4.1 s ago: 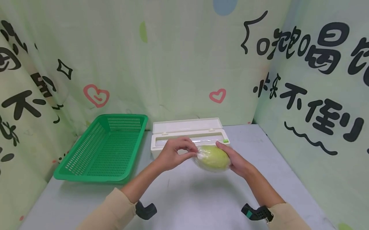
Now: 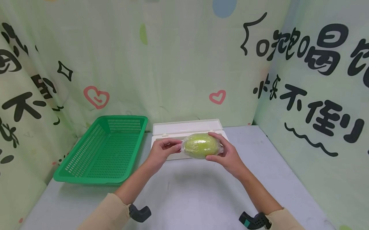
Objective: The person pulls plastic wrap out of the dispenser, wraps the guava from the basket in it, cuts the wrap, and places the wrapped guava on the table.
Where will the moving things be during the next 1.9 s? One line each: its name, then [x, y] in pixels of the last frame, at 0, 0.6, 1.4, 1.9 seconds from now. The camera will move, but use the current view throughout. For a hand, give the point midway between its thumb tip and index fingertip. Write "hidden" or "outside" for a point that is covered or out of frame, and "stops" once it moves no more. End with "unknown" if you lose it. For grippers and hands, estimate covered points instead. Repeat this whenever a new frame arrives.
green guava in plastic wrap: [201, 146] [200, 159] [196, 163] [193, 167]
left hand: [187, 144] [187, 156] [184, 160] [181, 155]
right hand: [211, 145] [206, 156] [202, 160] [200, 164]

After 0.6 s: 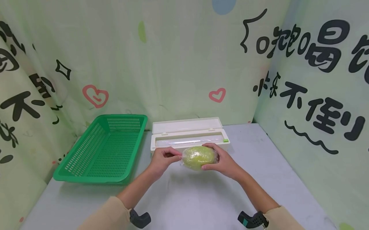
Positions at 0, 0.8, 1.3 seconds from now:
green guava in plastic wrap: [199, 158] [196, 161] [193, 166]
right hand: [206, 155] [202, 158] [200, 162]

